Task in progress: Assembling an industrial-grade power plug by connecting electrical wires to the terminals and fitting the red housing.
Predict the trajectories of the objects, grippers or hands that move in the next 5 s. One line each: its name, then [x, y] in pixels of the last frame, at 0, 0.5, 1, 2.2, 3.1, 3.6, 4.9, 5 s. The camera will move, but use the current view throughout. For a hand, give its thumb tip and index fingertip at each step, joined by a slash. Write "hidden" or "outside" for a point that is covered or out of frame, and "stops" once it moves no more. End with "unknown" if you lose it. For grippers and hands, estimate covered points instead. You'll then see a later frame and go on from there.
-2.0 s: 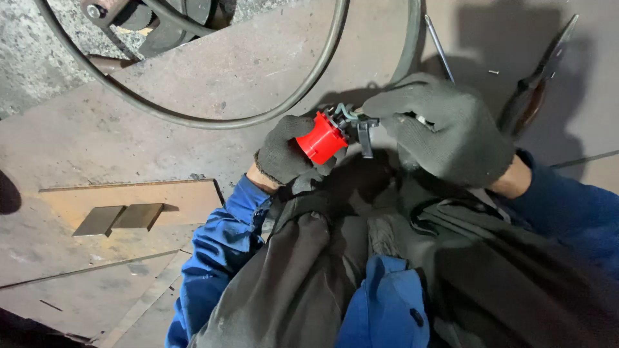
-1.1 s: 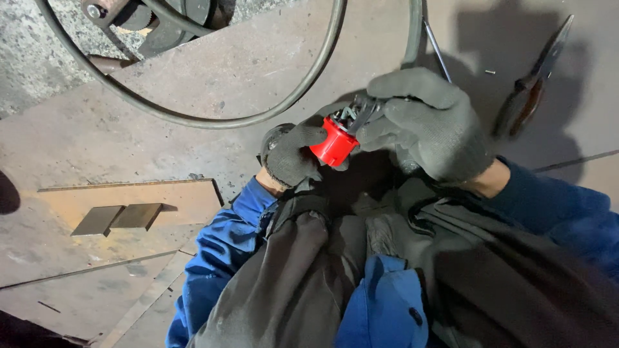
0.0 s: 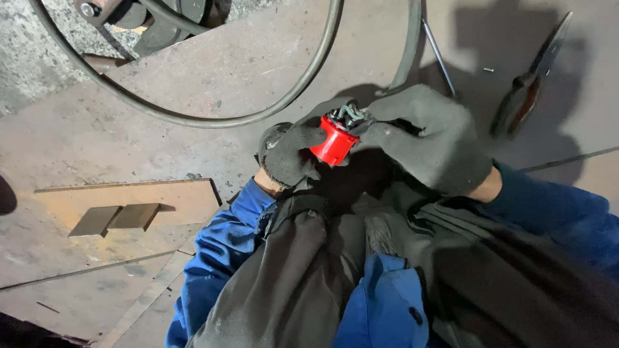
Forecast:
black plastic cable clamp: [362, 126] [367, 127] [368, 131] [372, 114] [382, 115] [378, 123] [380, 115] [379, 112]
left hand: [316, 136]/[338, 124] [318, 140]/[334, 135] [317, 141]/[335, 128] [324, 126]/[357, 133] [328, 125]/[359, 137] [326, 127]/[352, 129] [323, 115]/[347, 130] [325, 116]/[348, 135]
right hand: [377, 130]/[376, 112] [369, 139]/[380, 113] [371, 143]/[375, 120] [385, 117]/[391, 97] [405, 124]/[395, 105] [384, 134]/[382, 148] [400, 123]/[389, 109] [398, 118]/[397, 102]

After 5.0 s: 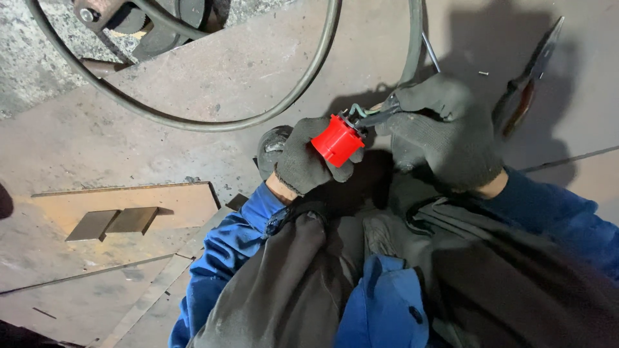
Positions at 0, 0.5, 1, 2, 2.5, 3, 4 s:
red plug housing: [338, 141] [324, 140] [322, 144] [332, 143] [334, 148] [352, 143] [344, 142]
gray power cable: [414, 43] [408, 47] [410, 55] [410, 57] [406, 54] [417, 49] [416, 45]
black plastic cable clamp: [378, 115] [367, 120] [365, 134] [368, 138] [366, 129] [375, 122] [371, 117]
left hand: [324, 119]/[347, 138] [322, 115]/[349, 127] [350, 152]/[346, 140] [336, 146]/[334, 120] [333, 140]/[345, 111] [354, 159]/[366, 114] [345, 154]/[358, 112]
right hand: [397, 121]/[395, 105] [387, 134]/[396, 112] [381, 146]/[387, 127] [379, 150]/[387, 132] [382, 132]/[384, 113] [391, 119]/[391, 102] [388, 119]/[386, 93]

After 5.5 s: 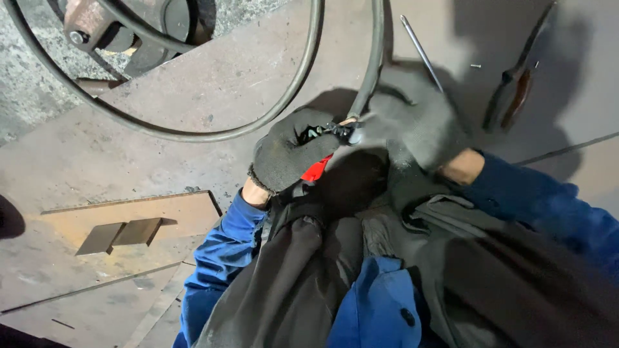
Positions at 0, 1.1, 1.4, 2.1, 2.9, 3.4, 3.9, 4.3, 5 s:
red plug housing: [316, 164] [316, 169] [312, 171] [314, 177] [314, 177] [311, 179] [316, 182] [317, 169] [306, 154]
gray power cable: [375, 58] [370, 63] [367, 62] [366, 67] [369, 37] [391, 46] [390, 49] [391, 48] [396, 48]
black plastic cable clamp: [340, 131] [339, 133] [334, 135] [328, 141] [327, 151] [335, 149] [342, 147] [334, 151] [333, 150]
left hand: [331, 146]/[333, 130] [332, 139]/[333, 133] [329, 140]/[328, 135] [319, 135]/[325, 134] [326, 143]/[333, 132] [328, 149]/[334, 130] [339, 166]/[335, 136] [337, 185]/[329, 129] [324, 180]/[325, 131]
right hand: [376, 104]/[371, 80] [350, 128]/[345, 105] [346, 130]/[338, 108] [338, 146]/[336, 122] [336, 114]/[326, 105] [341, 135]/[336, 115] [348, 132]/[325, 118] [344, 136]/[332, 118] [348, 127]/[321, 123]

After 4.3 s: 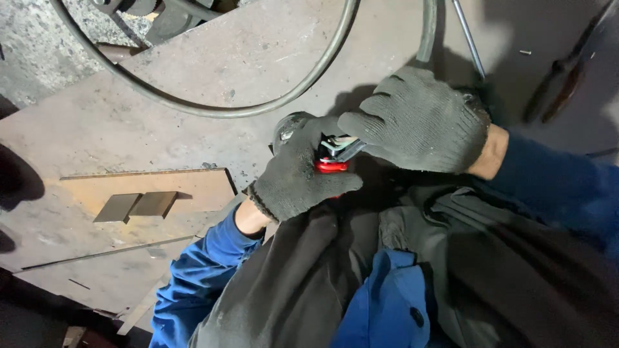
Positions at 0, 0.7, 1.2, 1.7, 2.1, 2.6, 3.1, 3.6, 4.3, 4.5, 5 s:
red plug housing: [331, 170] [319, 154] [325, 161] [321, 165] [324, 164] [324, 163] [328, 157] [331, 160] [333, 166] [335, 169] [327, 148]
gray power cable: [427, 37] [435, 39] [438, 40] [439, 40] [438, 36] [433, 39] [436, 36] [446, 34] [444, 39] [445, 41] [438, 38]
left hand: [351, 189]/[347, 126] [337, 183]/[343, 128] [332, 168]/[348, 136] [327, 152]/[342, 132] [329, 159]/[345, 123] [327, 145]/[333, 119] [329, 148]/[329, 123] [326, 151]/[327, 118] [330, 163]/[338, 121] [332, 167]/[343, 123] [342, 176]/[339, 112]
right hand: [362, 134]/[351, 114] [368, 126]/[338, 120] [368, 128]/[329, 111] [367, 128]/[323, 108] [370, 121]/[332, 112] [370, 130]/[339, 112] [366, 128]/[339, 105] [367, 120]/[335, 103] [367, 132]/[331, 104] [369, 132]/[335, 107] [372, 119]/[336, 110]

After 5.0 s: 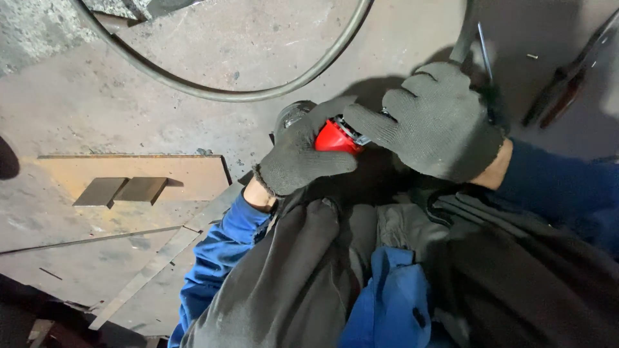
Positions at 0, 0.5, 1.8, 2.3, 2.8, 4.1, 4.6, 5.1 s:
red plug housing: [336, 141] [329, 139] [330, 146] [324, 161] [322, 173] [318, 171] [320, 166] [320, 163]
gray power cable: [466, 37] [451, 41] [451, 45] [442, 48] [440, 50] [441, 51] [439, 53] [447, 56]
black plastic cable clamp: [362, 139] [370, 138] [354, 142] [361, 142] [361, 147] [346, 158] [343, 157] [343, 153]
left hand: [349, 171]/[351, 104] [354, 157]/[353, 97] [344, 169]/[353, 124] [349, 162]/[349, 140] [343, 173]/[356, 141] [330, 142]/[350, 124] [336, 127]/[332, 139] [333, 124]/[323, 138]
right hand: [387, 115]/[351, 102] [370, 148]/[346, 103] [366, 137]/[358, 118] [363, 151]/[348, 111] [375, 158]/[351, 148] [365, 158]/[356, 137] [362, 152]/[358, 137] [355, 147]/[360, 135]

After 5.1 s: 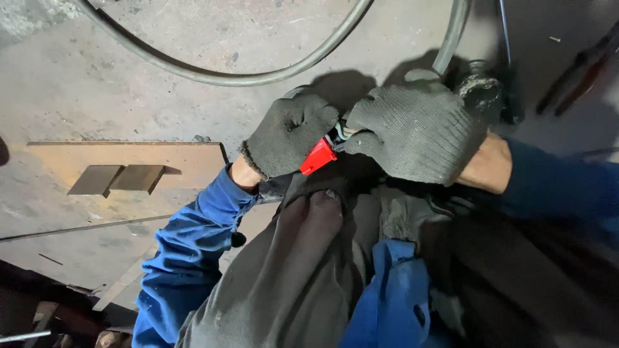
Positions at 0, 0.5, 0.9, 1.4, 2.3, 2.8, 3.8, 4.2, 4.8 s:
red plug housing: [317, 157] [318, 157] [319, 160] [315, 158] [318, 174] [320, 176] [325, 154] [334, 156] [332, 144]
gray power cable: [452, 41] [450, 35] [445, 36] [442, 36] [428, 50] [426, 48] [435, 35] [439, 35] [443, 26]
black plastic cable clamp: [340, 146] [345, 146] [340, 145] [345, 142] [353, 138] [352, 137] [360, 137] [362, 136] [363, 126]
left hand: [331, 115]/[319, 130] [333, 124]/[333, 125] [335, 123]/[333, 132] [341, 160]/[347, 129] [335, 149]/[344, 130] [337, 156]/[336, 100] [355, 146]/[348, 92] [359, 149]/[358, 92] [364, 136]/[348, 92]
right hand: [354, 139]/[358, 127] [361, 138]/[370, 132] [354, 134]/[364, 124] [354, 132]/[351, 101] [368, 155]/[394, 161] [357, 160]/[373, 144] [363, 124]/[360, 121] [375, 132]/[371, 116] [387, 135]/[379, 115]

